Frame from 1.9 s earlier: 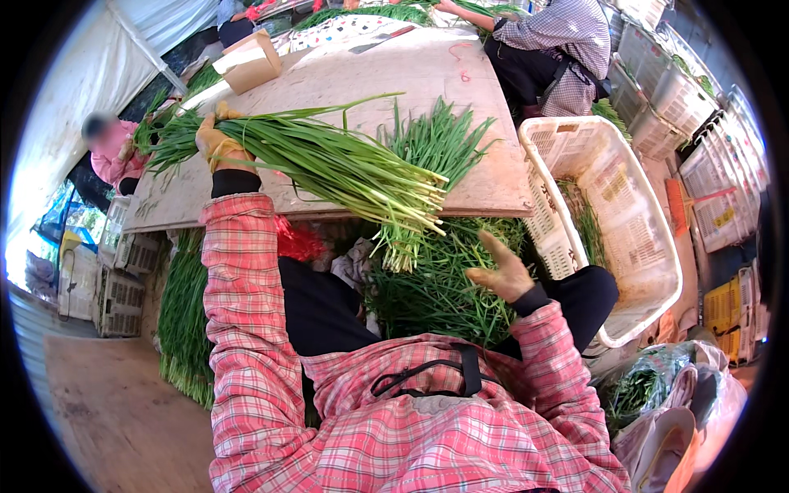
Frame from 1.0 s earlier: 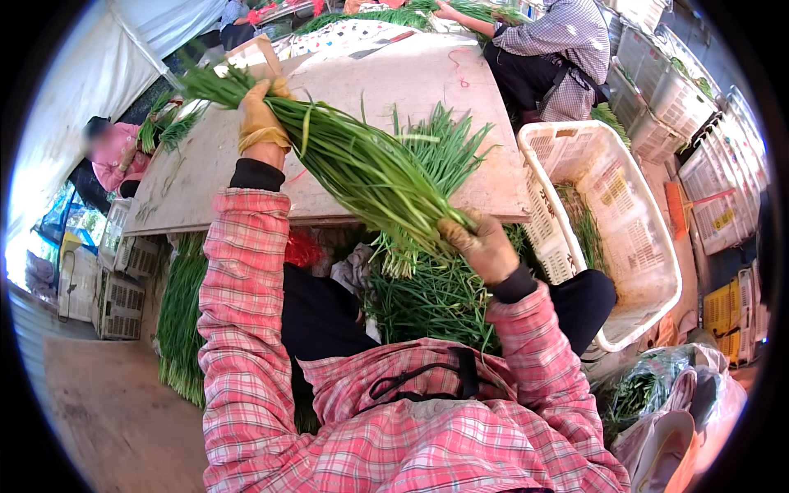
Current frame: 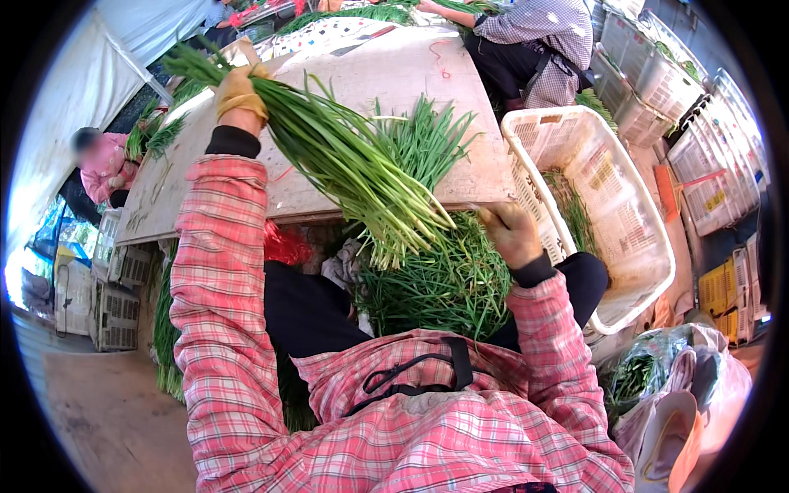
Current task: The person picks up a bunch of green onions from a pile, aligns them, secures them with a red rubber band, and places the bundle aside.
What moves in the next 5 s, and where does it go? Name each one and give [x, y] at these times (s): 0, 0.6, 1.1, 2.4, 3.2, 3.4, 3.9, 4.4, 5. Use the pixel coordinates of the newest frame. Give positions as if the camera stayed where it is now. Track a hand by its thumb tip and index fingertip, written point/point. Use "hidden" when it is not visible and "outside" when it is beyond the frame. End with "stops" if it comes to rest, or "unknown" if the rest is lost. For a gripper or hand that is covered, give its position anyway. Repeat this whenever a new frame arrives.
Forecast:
large bunch of green onions: [327, 145] [295, 133] [316, 148] [323, 124] [348, 117] [338, 116] [335, 117] [370, 125] [376, 98]
left hand: [252, 64]/[260, 70] [202, 84]/[214, 77] [243, 62]/[252, 67] [229, 64]/[237, 64] [292, 48]/[284, 58] [265, 57]/[259, 57] [264, 46]/[264, 51] [313, 53]/[309, 58] [311, 47]/[307, 46]
right hand: [474, 224]/[473, 220] [484, 269]/[493, 263] [450, 192]/[443, 190] [416, 198]/[443, 162] [412, 210]/[413, 194] [427, 234]/[430, 233] [395, 237]/[390, 217] [421, 225]/[420, 218] [390, 187]/[396, 165]

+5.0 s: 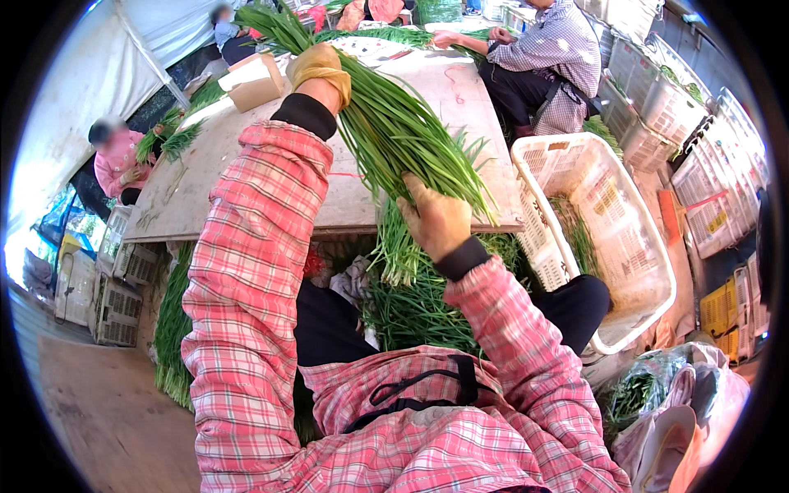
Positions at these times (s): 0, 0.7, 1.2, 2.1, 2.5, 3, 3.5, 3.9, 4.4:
large bunch of green onions: [385, 121] [360, 129] [385, 130] [375, 124] [367, 125] [368, 124] [368, 136] [361, 140] [363, 148]
left hand: [323, 68]/[320, 66] [307, 60]/[304, 59] [304, 70]/[301, 69] [331, 80]/[328, 77] [330, 77]/[325, 76] [320, 69]/[314, 68] [322, 76]/[317, 77] [310, 76]/[310, 76] [313, 82]/[316, 82]
right hand: [397, 207]/[402, 186] [390, 219]/[408, 216] [395, 241]/[392, 224] [421, 188]/[421, 175] [409, 205]/[400, 187] [413, 206]/[411, 188] [438, 207]/[433, 204] [420, 221]/[409, 208] [435, 253]/[403, 216]

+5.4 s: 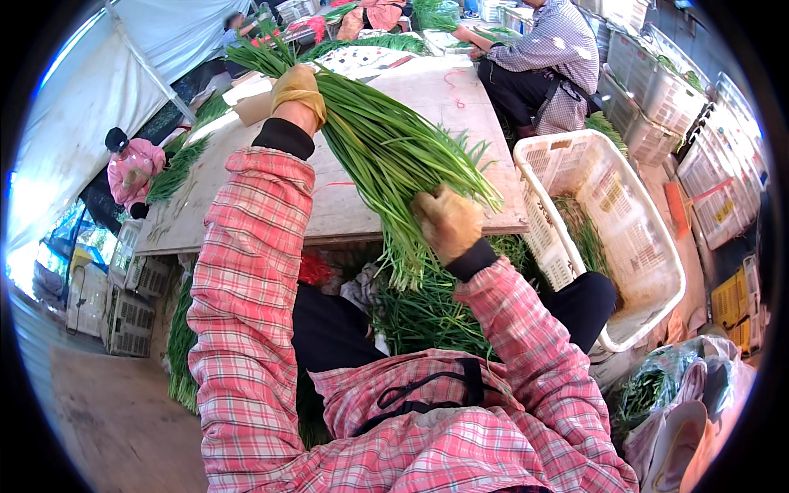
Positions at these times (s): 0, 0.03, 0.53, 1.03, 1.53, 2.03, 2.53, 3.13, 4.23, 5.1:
large bunch of green onions: [372, 136] [364, 138] [353, 147] [364, 137] [366, 144] [368, 140] [357, 144] [356, 145] [367, 175] [369, 174]
left hand: [314, 81]/[311, 83] [304, 81]/[302, 84] [289, 91]/[285, 95] [304, 91]/[301, 91] [305, 88]/[303, 89] [301, 86]/[304, 89] [284, 86]/[294, 88] [260, 91]/[276, 87] [283, 113]/[299, 111] [290, 118]/[305, 111]
right hand: [420, 207]/[427, 203] [415, 209]/[421, 205] [447, 255]/[455, 259] [419, 203]/[415, 167] [412, 192]/[416, 181] [415, 205]/[413, 185] [430, 227]/[432, 219] [428, 212]/[437, 198] [471, 250]/[474, 254] [461, 233]/[464, 225]

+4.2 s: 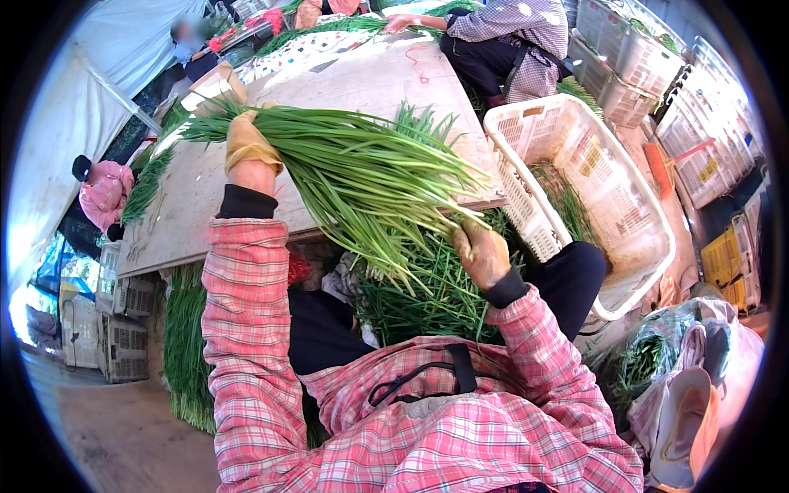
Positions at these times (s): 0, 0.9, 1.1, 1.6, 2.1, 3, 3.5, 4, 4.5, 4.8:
large bunch of green onions: [339, 160] [342, 159] [338, 158] [302, 154] [314, 165] [286, 216] [299, 239] [292, 241] [274, 239] [259, 254]
left hand: [248, 106]/[264, 101] [254, 110]/[270, 101] [245, 114]/[261, 105] [205, 119]/[214, 115] [188, 130]/[201, 120] [186, 168]/[193, 174] [186, 160]/[191, 178] [187, 163]/[194, 173] [166, 168]/[170, 191] [152, 202]/[156, 212]
right hand: [456, 230]/[460, 233] [444, 212]/[447, 203] [483, 262]/[487, 263] [488, 258]/[488, 263] [414, 230]/[416, 200] [447, 239]/[445, 229] [408, 256]/[403, 240] [450, 311]/[446, 305] [376, 306]/[377, 286] [438, 300]/[449, 294]

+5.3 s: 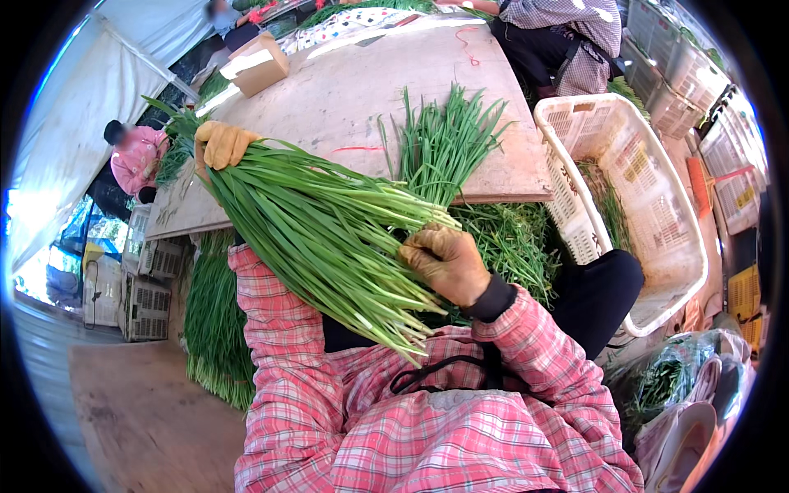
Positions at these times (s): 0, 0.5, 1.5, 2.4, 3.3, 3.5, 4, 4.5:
large bunch of green onions: [308, 222] [306, 231] [301, 241] [291, 243] [306, 252] [301, 248] [301, 262] [281, 248]
left hand: [199, 141]/[202, 158] [199, 150]/[203, 172] [180, 173]/[184, 189] [159, 207]/[170, 199] [187, 160]/[198, 183] [183, 153]/[195, 178] [158, 180]/[174, 191] [142, 199]/[152, 201]
right hand: [401, 256]/[406, 250] [447, 269]/[449, 263] [396, 241]/[402, 228] [437, 285]/[436, 272] unknown

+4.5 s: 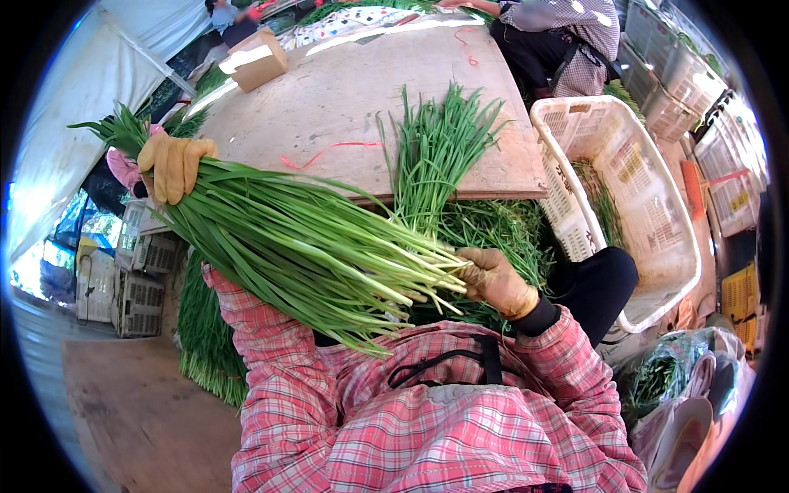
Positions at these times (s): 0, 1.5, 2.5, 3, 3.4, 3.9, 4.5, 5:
large bunch of green onions: [284, 234] [353, 109] [492, 197] [476, 174] [432, 174] [446, 192] [441, 210] [437, 207]
small bunch of green onions: [429, 166] [429, 166] [429, 166] [429, 166] [412, 155] [418, 186] [423, 206] [410, 205]
left hand: [145, 181]/[154, 184] [367, 16]/[394, 42] [438, 263]/[471, 239] [451, 288]/[478, 271] [448, 284]/[453, 260] [454, 261]/[468, 260] [432, 275]/[461, 270] [438, 274]/[466, 274]
right hand: [454, 263]/[441, 268] [411, 264]/[406, 112] [493, 163]/[480, 165] [466, 171]/[458, 170] [421, 161]/[415, 166] [466, 263]/[466, 261] [456, 262]/[456, 260] [478, 265]/[479, 260]

